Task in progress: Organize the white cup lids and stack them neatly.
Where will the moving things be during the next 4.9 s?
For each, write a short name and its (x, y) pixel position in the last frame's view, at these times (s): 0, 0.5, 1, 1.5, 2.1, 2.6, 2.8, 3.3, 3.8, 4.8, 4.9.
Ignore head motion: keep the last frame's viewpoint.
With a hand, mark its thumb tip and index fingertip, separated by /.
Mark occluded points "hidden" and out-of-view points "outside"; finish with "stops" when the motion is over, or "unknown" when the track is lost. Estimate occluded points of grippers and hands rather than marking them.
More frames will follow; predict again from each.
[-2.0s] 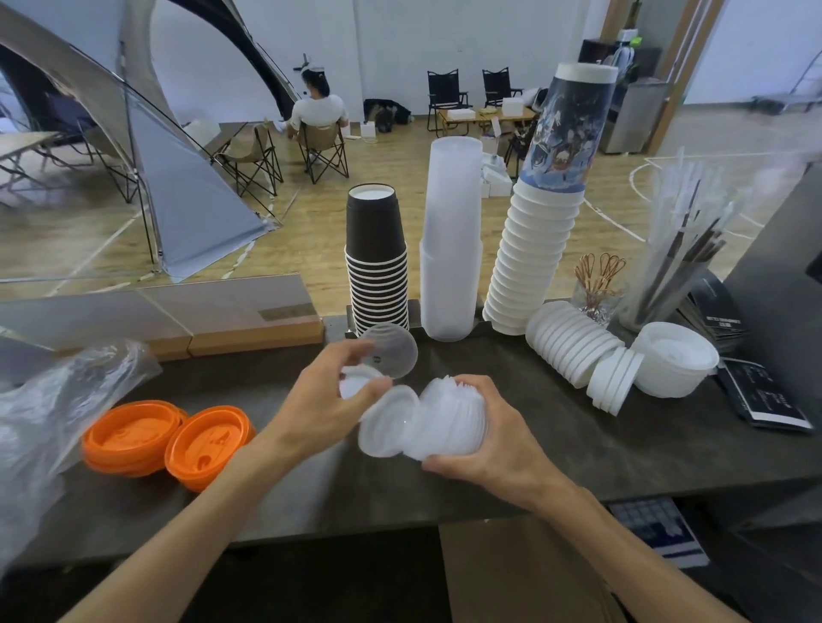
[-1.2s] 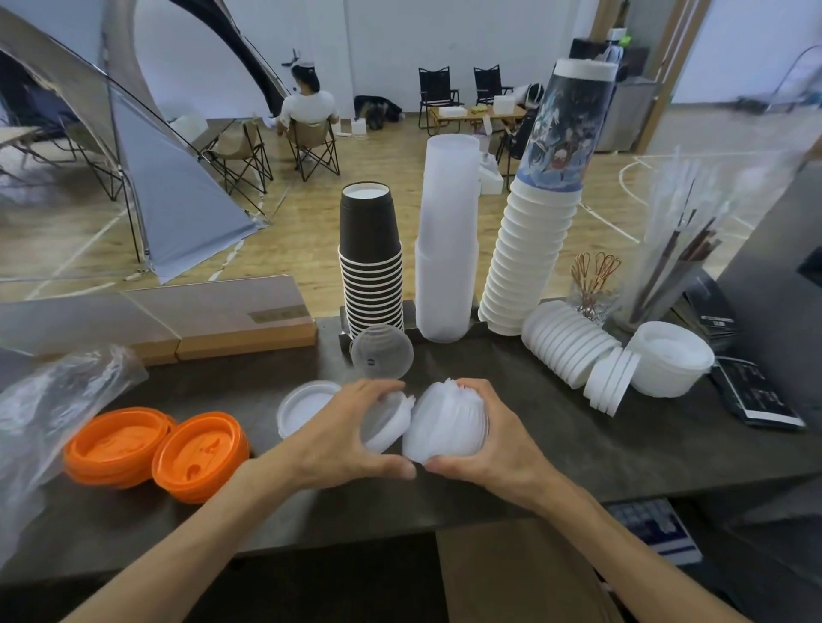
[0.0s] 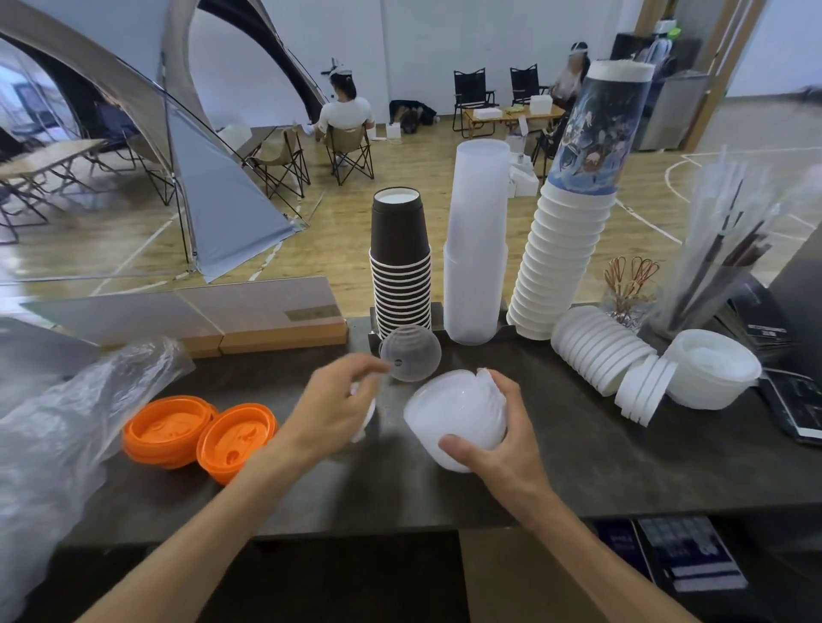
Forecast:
stack of translucent lids: (456, 417) (461, 424) (460, 424) (505, 413) (525, 409) (508, 400) (512, 399) (507, 399) (502, 402) (518, 402) (514, 402)
translucent plastic lid: (358, 411) (396, 400) hidden hidden hidden hidden hidden hidden hidden hidden hidden
clear plastic lid: (410, 353) (410, 353) (410, 353) (414, 353) (444, 345) (472, 361) hidden hidden hidden hidden hidden
left hand: (380, 372)/(389, 361) (415, 419)/(399, 364) (475, 434)/(436, 374) (407, 355)/(391, 342) (428, 357)/(418, 336) (454, 384)/(466, 356) (468, 370)/(460, 376) (492, 414)/(497, 330) (518, 415)/(492, 348) (533, 413)/(535, 338) (528, 414)/(538, 341)
right hand: (439, 449)/(475, 372) (432, 465)/(469, 386) (422, 466)/(464, 385) (474, 453)/(522, 383) (491, 445)/(541, 383) (471, 435)/(526, 366) (477, 437)/(533, 367) (480, 449)/(525, 376) (462, 445)/(512, 370) (474, 436)/(515, 364) (470, 433)/(510, 362)

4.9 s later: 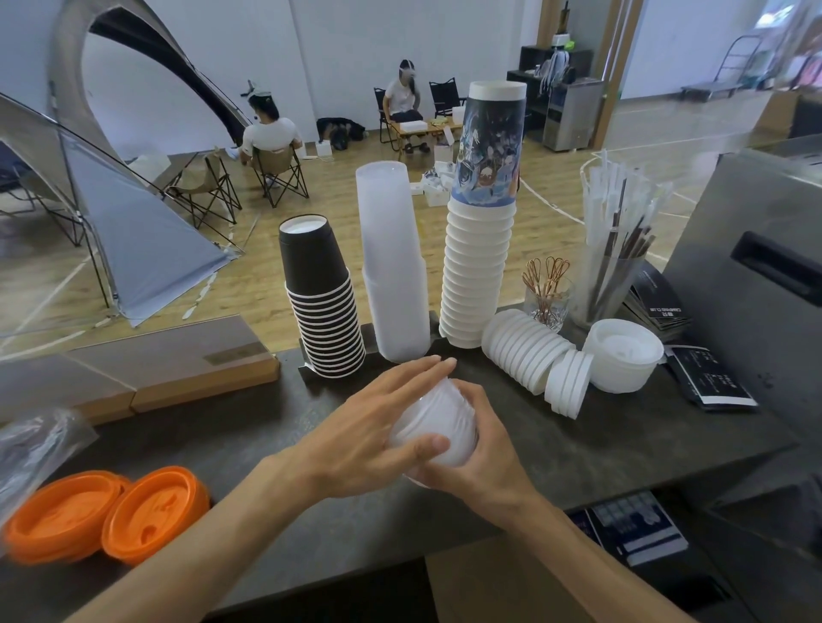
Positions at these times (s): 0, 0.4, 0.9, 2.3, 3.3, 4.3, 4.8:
stack of translucent lids: (435, 425) (431, 405) (422, 378) (414, 379) stops
long stack of white lids: (524, 349) (524, 349) (524, 349) (564, 354) (534, 340) (555, 336) (555, 336)
short stack of white lids: (623, 355) (623, 355) (623, 355) (623, 355) (623, 355) (624, 331) (598, 336)
left hand: (452, 434)/(455, 357) (447, 408)/(455, 349) (425, 393)/(417, 338) (548, 402)/(524, 330) (545, 375)/(516, 322) (544, 396)/(482, 336) (626, 379)/(571, 300)
right hand: (399, 463)/(435, 381) (390, 435)/(429, 364) (388, 415)/(427, 360) (564, 363)/(568, 324) (503, 351)/(520, 295) (636, 326)/(618, 330) (626, 345)/(599, 343)

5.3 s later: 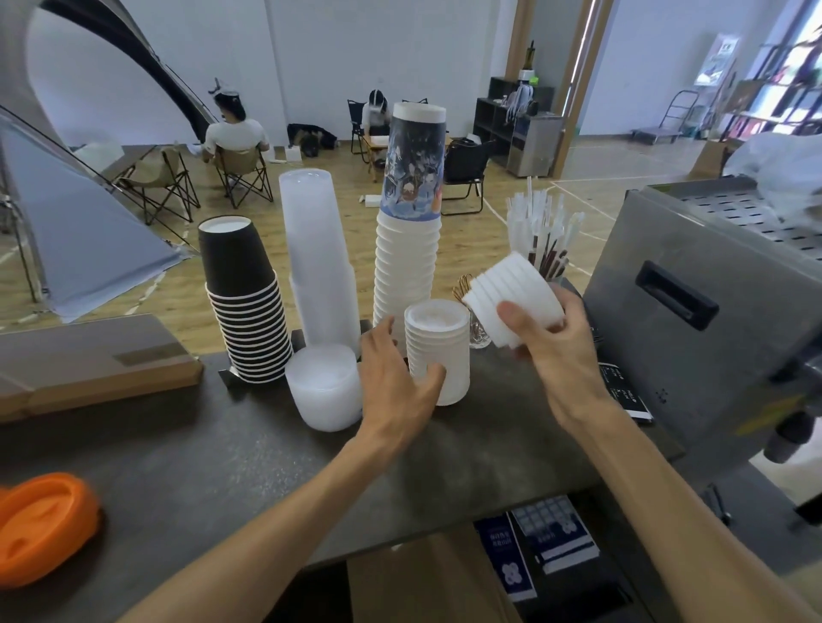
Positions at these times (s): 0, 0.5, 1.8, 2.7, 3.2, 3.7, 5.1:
long stack of white lids: (439, 351) (436, 355) (446, 379) (446, 342) (445, 336) (437, 363) (462, 351)
short stack of white lids: (512, 301) (446, 280) (439, 315) hidden hidden hidden hidden
left hand: (440, 363)/(394, 319) (464, 373)/(423, 327) (478, 351)/(434, 309) (472, 353)/(434, 308) (463, 356)/(430, 317) (450, 353)/(426, 334) (472, 331)/(432, 322)
right hand: (495, 307)/(536, 282) (419, 294)/(472, 244) (431, 344)/(453, 268) (452, 412)/(464, 360) (432, 407)/(460, 357) (458, 441)/(500, 377) (479, 432)/(527, 363)

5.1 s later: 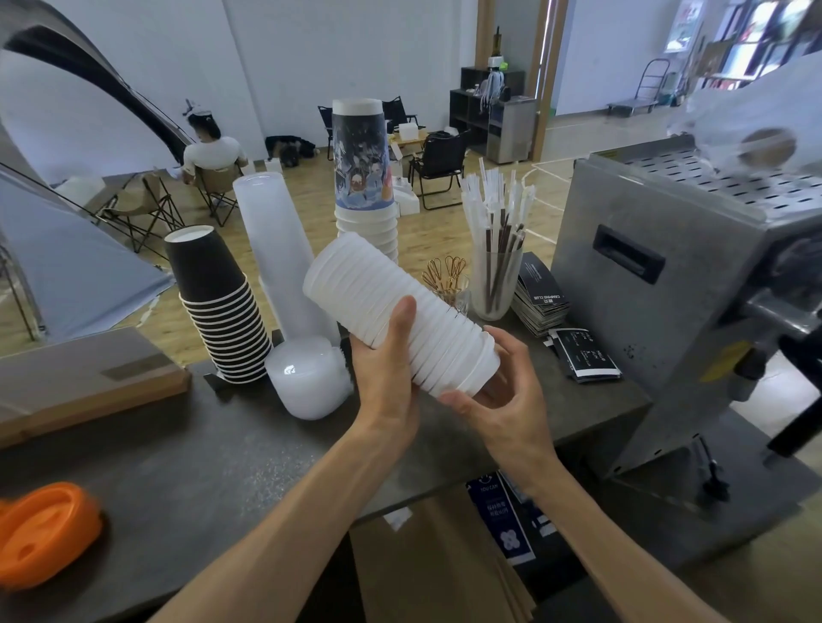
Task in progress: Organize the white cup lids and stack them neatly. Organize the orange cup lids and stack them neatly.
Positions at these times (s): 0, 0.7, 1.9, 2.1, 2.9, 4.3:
long stack of white lids: (401, 319) (398, 320) (410, 306) stops
left hand: (419, 303)/(391, 302) (425, 309)/(386, 304) (421, 330)/(390, 285) (422, 335)/(388, 289) (207, 410)/(215, 395) outside
right hand: (437, 396)/(479, 329) (430, 402)/(473, 338) (396, 370)/(429, 342) (396, 371)/(432, 339) (187, 409)/(214, 387) outside

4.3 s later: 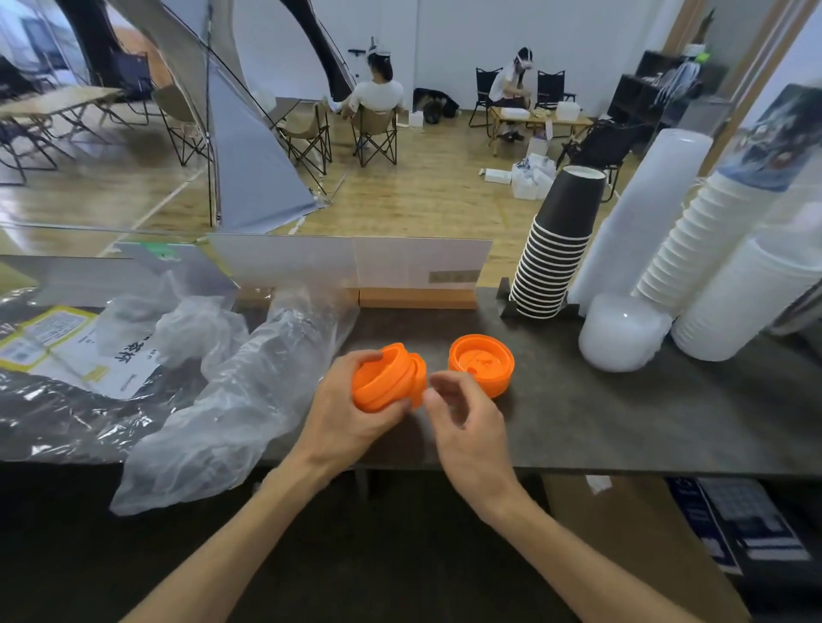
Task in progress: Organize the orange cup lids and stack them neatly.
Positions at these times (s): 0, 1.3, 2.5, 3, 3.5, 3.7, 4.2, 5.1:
stack of orange lids: (384, 378) (376, 394) (420, 431) (410, 433) (390, 415) (381, 417) (397, 420) (413, 453)
orange cup lid: hidden (453, 402) hidden hidden (433, 416) (429, 419) (438, 421) hidden
left hand: (412, 406)/(382, 352) (390, 404)/(393, 371) (443, 478)/(412, 371) (426, 491)/(411, 381) (405, 455)/(384, 370) (392, 453)/(383, 375) (408, 476)/(392, 370) (433, 515)/(418, 394)
right hand: (426, 389)/(426, 380) (487, 374)/(437, 378) (439, 381)/(404, 430) (423, 379)/(388, 416) (440, 364)/(393, 399) (436, 366)/(388, 402) (431, 364)/(383, 409) (411, 385)/(371, 449)

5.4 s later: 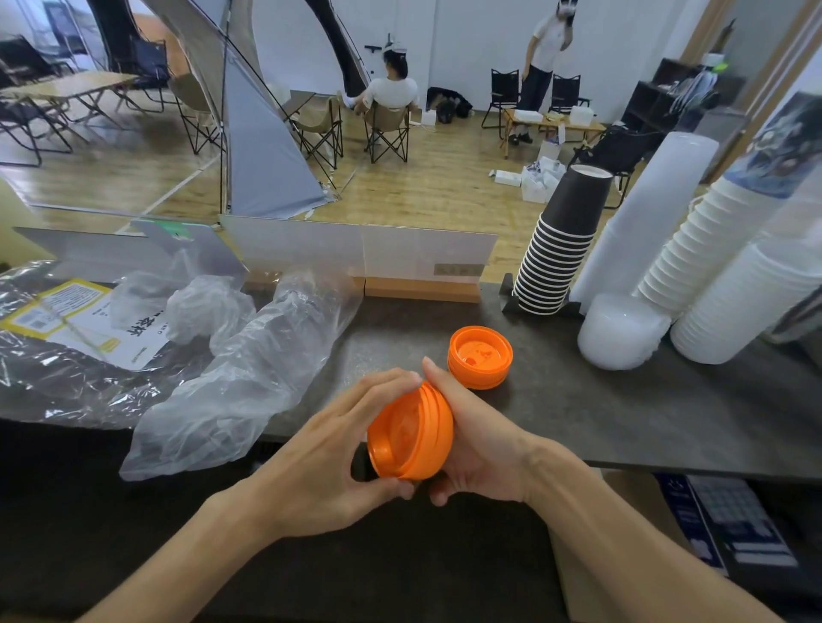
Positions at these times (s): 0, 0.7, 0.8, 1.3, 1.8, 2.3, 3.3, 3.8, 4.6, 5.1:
stack of orange lids: (410, 432) (403, 447) (402, 450) (404, 438) (399, 426) (409, 417) (411, 414) (410, 407) (413, 397) (403, 405)
left hand: (419, 491)/(422, 377) (395, 495)/(423, 409) (397, 498)/(421, 408) (412, 497)/(414, 389) (410, 483)/(405, 375) (428, 474)/(424, 365) (431, 458)/(413, 364) (434, 453)/(410, 356) (430, 442)/(410, 353) (430, 452)/(404, 350)
right hand: (421, 360)/(373, 430) (415, 372)/(367, 434) (411, 375)/(370, 419) (414, 367)/(385, 390) (409, 364)/(386, 374) (443, 370)/(396, 385) (426, 363)/(395, 377) (462, 355)/(396, 378) (484, 356)/(423, 382) (484, 354)/(428, 369)

